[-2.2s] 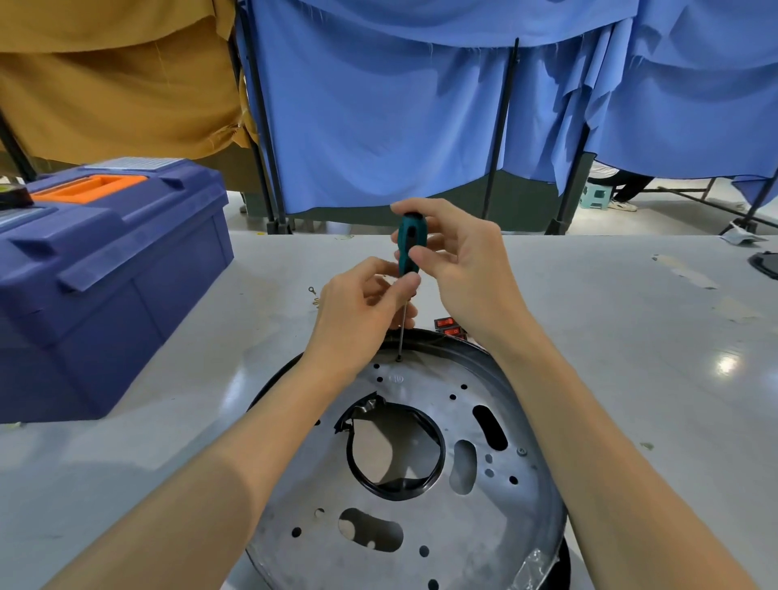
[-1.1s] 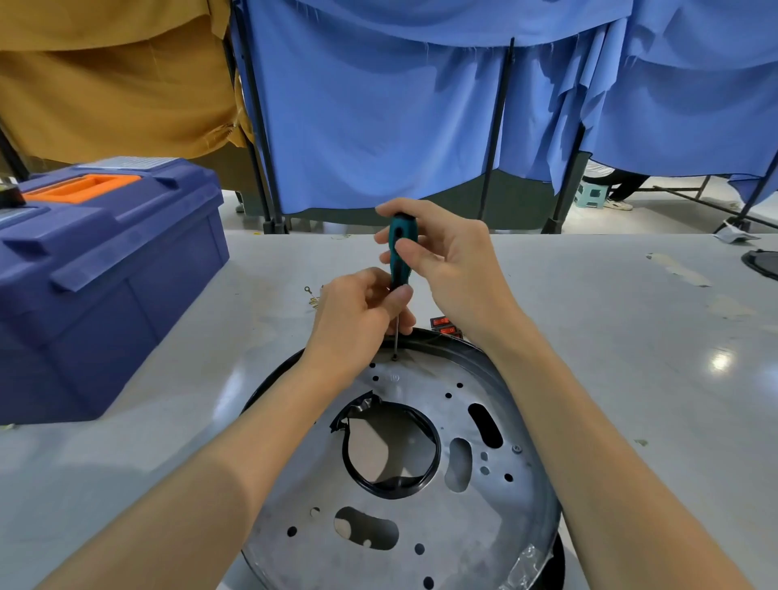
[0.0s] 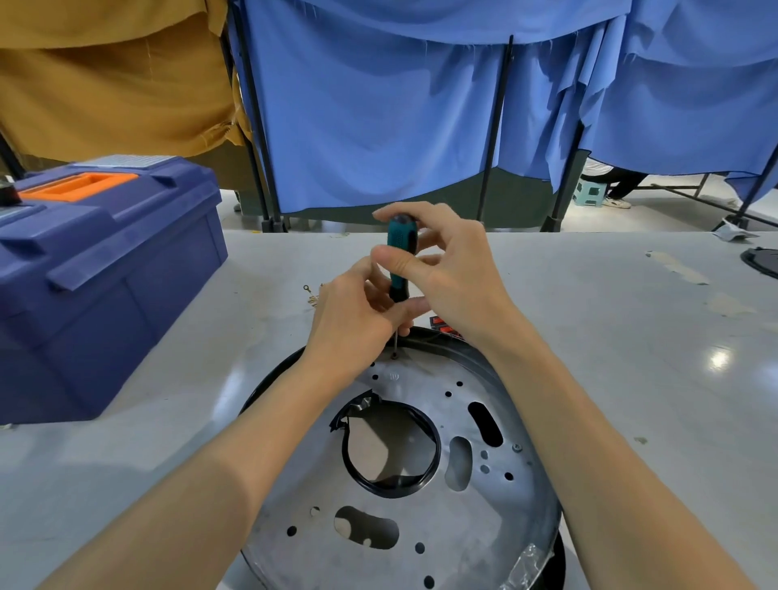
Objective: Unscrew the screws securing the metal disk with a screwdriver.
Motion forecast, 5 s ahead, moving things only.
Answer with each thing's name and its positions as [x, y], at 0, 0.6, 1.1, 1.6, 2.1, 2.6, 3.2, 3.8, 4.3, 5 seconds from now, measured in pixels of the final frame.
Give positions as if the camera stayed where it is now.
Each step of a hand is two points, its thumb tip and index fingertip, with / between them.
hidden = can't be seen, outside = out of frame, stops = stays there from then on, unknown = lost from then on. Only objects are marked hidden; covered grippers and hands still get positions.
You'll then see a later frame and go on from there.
left hand: [427, 294]/[399, 286] [402, 282]/[396, 288] [404, 277]/[408, 277] [406, 278]/[403, 279] [392, 276]/[408, 274] [396, 276]/[402, 281] [408, 289]/[395, 289] [394, 272]/[406, 282] [394, 282]/[412, 280] [418, 283]/[404, 287]
right hand: [372, 248]/[376, 213] [394, 248]/[388, 202] [396, 243]/[394, 196] [403, 255]/[389, 203] [404, 247]/[386, 211] [399, 239]/[387, 212] [375, 251]/[376, 210] [400, 249]/[390, 200] [397, 256]/[393, 212] [388, 247]/[385, 203]

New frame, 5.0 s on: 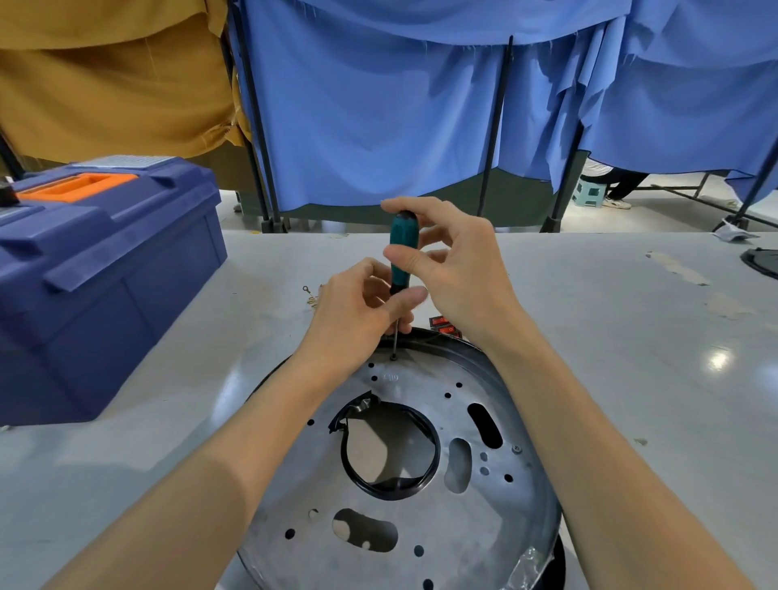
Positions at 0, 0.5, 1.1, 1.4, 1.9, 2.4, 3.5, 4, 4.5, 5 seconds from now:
left hand: [417, 284]/[403, 288] [403, 277]/[411, 280] [400, 290]/[400, 285] [395, 285]/[406, 281] [403, 288]/[405, 281] [404, 288]/[399, 279] [392, 287]/[406, 283] [396, 286]/[405, 286] [416, 294]/[396, 286] [418, 291]/[400, 287]
right hand: [387, 248]/[384, 204] [400, 252]/[392, 206] [394, 245]/[384, 213] [407, 244]/[395, 205] [405, 249]/[388, 214] [385, 242]/[384, 214] [407, 249]/[400, 203] [402, 246]/[391, 210] [385, 246]/[381, 213] [382, 247]/[385, 202]

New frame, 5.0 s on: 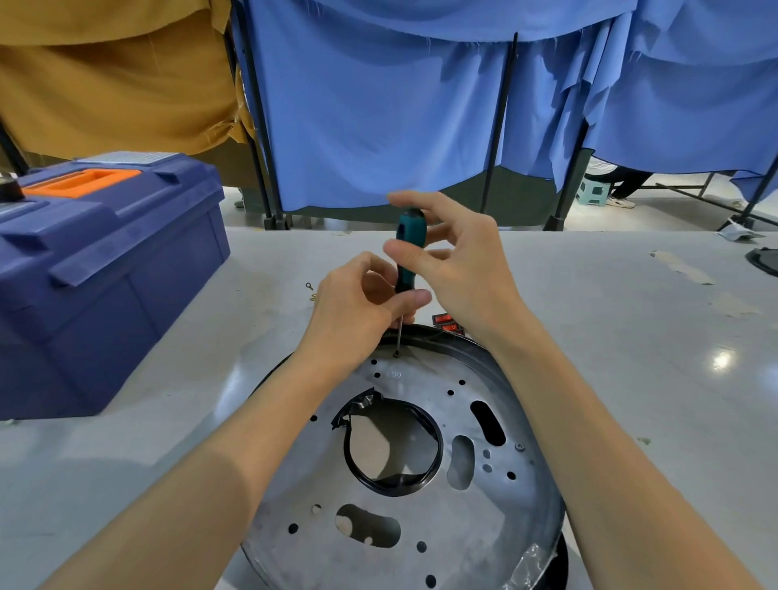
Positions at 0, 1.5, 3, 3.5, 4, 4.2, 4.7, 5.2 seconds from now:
teal-handled screwdriver: [406, 270] [405, 270] [406, 270] [400, 273] [395, 274] [403, 271] [393, 272] [387, 274]
left hand: [422, 288]/[404, 284] [417, 293]/[403, 283] [409, 378]/[395, 337] [405, 376]/[391, 338] stops
right hand: [386, 244]/[389, 198] [395, 242]/[393, 200] [405, 246]/[391, 209] [382, 233]/[378, 208] [357, 249]/[370, 218] [395, 238]/[385, 205] [381, 234]/[371, 214] [358, 248]/[364, 214]

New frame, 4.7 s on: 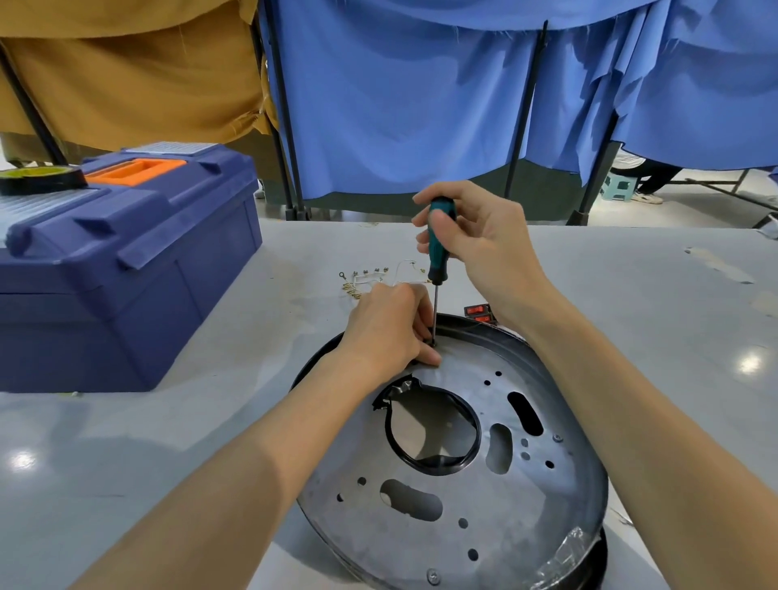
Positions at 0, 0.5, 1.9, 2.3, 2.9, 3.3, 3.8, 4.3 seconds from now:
teal-handled screwdriver: [438, 262] [433, 264] [443, 260] [444, 259] [443, 263] [448, 263] [498, 223] [485, 317]
right hand: [428, 224]/[418, 205] [405, 238]/[412, 205] [437, 241]/[430, 197] [434, 236]/[433, 192] [430, 234]/[429, 206] [442, 240]/[442, 186] [495, 201]/[500, 156] [453, 346]/[453, 333]

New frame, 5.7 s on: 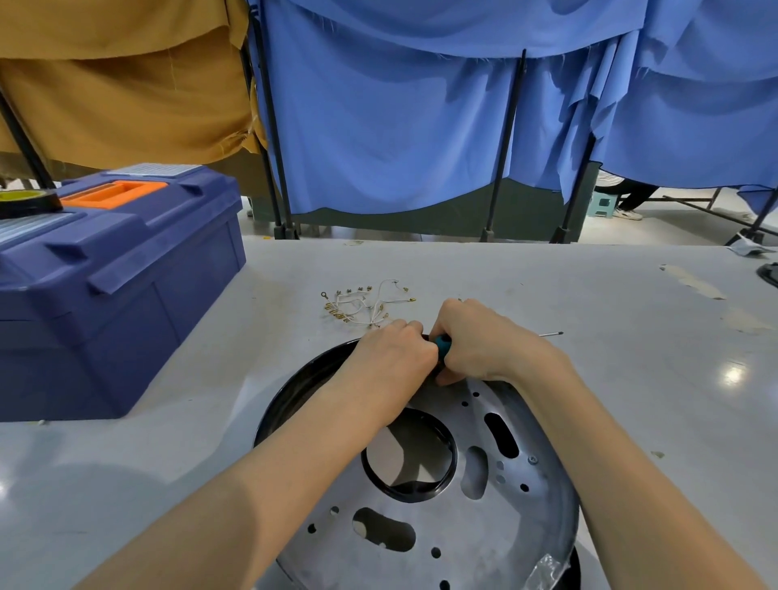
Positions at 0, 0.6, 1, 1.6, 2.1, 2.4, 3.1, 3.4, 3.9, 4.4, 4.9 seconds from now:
teal-handled screwdriver: [462, 346] [462, 345] [463, 344] [464, 344] [464, 343] [465, 341] [480, 305] [560, 334] [555, 362] [561, 361] [505, 322]
perforated metal disk: [417, 478] [417, 478] [417, 478] [417, 478] [417, 478] [417, 478] [417, 478] [417, 478] [417, 478] [409, 474] [427, 449]
small metal screw: hidden hidden hidden hidden hidden hidden [434, 310] [518, 334] hidden hidden hidden
left hand: [408, 351]/[413, 339] [409, 351]/[416, 344] [414, 350]/[415, 341] [416, 352]/[416, 341] [410, 340]/[416, 330] [388, 335]/[417, 314] [418, 298]/[433, 295] [419, 334]/[419, 307] [409, 341]/[407, 329] [402, 343]/[384, 337] [418, 376]/[419, 317]
right hand: [441, 368]/[430, 347] [446, 370]/[445, 362] [442, 370]/[438, 352] [440, 368]/[441, 351] [440, 370]/[439, 351] [437, 367]/[431, 355] [436, 325]/[450, 326] [520, 345]/[537, 345] [515, 369]/[539, 365] [501, 397]/[537, 390] [461, 343]/[486, 342]

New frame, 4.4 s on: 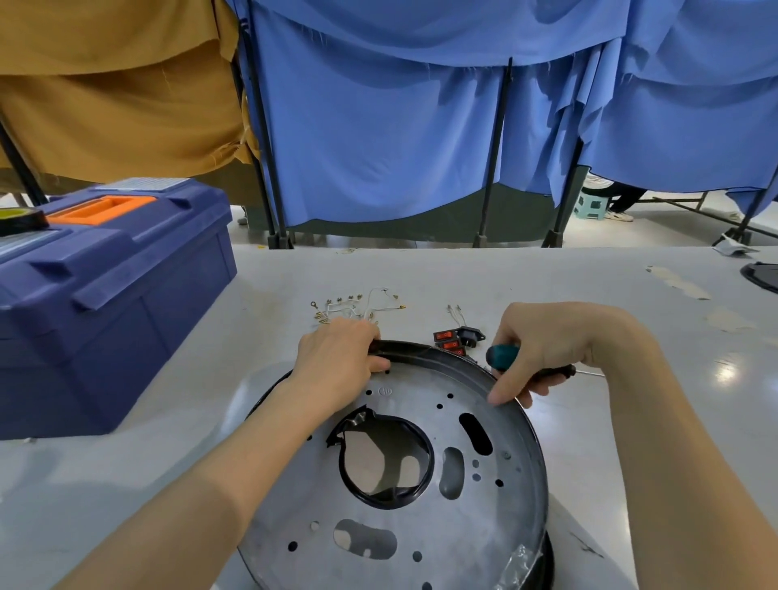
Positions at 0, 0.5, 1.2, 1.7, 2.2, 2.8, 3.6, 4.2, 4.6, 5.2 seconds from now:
teal-handled screwdriver: [542, 366] [490, 328] [495, 327] [490, 332] [462, 261] [448, 295] [429, 290] [429, 296] [431, 297] [422, 291]
perforated metal disk: [393, 483] [411, 457] [410, 455] [414, 475] stops
left hand: [389, 351]/[371, 346] [405, 383]/[405, 325] [388, 394]/[419, 323] [392, 338]/[386, 335] [389, 357]/[385, 353] [389, 352]/[389, 344] [430, 298]/[434, 292] [444, 303]/[431, 302] [445, 303]/[424, 306] [418, 293]/[426, 301]
right hand: [485, 403]/[520, 396] [447, 350]/[472, 349] [450, 354]/[488, 349] [449, 360]/[481, 354] [475, 198]/[465, 243] [443, 246]/[448, 273] [420, 249]/[433, 280] [395, 266]/[423, 246] [403, 259]/[421, 238] [427, 272]/[412, 240]

